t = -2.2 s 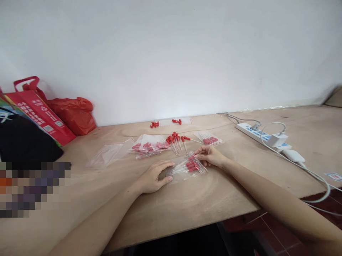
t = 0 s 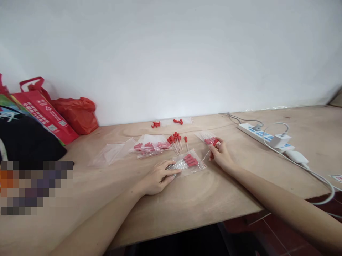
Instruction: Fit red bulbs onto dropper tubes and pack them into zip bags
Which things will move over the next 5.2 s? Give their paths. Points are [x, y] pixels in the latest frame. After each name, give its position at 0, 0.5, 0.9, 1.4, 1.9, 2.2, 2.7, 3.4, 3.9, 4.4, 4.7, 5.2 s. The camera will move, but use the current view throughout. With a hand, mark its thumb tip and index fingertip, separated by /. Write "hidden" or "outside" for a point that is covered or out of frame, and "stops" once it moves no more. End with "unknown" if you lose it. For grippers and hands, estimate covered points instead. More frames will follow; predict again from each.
clear zip bag of red droppers: [188, 163] [187, 163] [186, 163] [186, 164] [188, 164] [187, 164] [187, 164] [192, 164] [207, 138] stops
dropper with red bulb: [211, 149] [207, 154] [195, 164] hidden hidden hidden hidden hidden hidden hidden hidden hidden
empty clear zip bag: [107, 155] [107, 155] [107, 155] [107, 155] [107, 155] [107, 155] [107, 155] [107, 155] [105, 154] [104, 144] [167, 148] [177, 164]
right hand: [209, 145]/[214, 139] [211, 150]/[215, 149] [203, 160]/[203, 160] [196, 163]/[196, 164] [197, 158]/[202, 163] [197, 167]/[197, 157] [193, 160]/[194, 156] [200, 152]/[200, 151] [210, 133]/[213, 134] [211, 138]/[214, 131] [187, 147]/[187, 143] unknown

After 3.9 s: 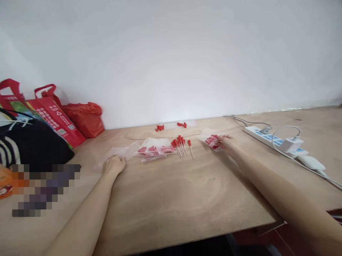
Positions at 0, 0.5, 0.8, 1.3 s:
empty clear zip bag: [111, 157] [110, 147] [171, 152] [182, 169]
left hand: [123, 157]/[119, 157] [115, 151]/[117, 152] [164, 162]/[168, 158] [178, 181]/[183, 176]
right hand: [215, 136]/[218, 137] [216, 141]/[219, 134] [191, 151]/[192, 146] unknown

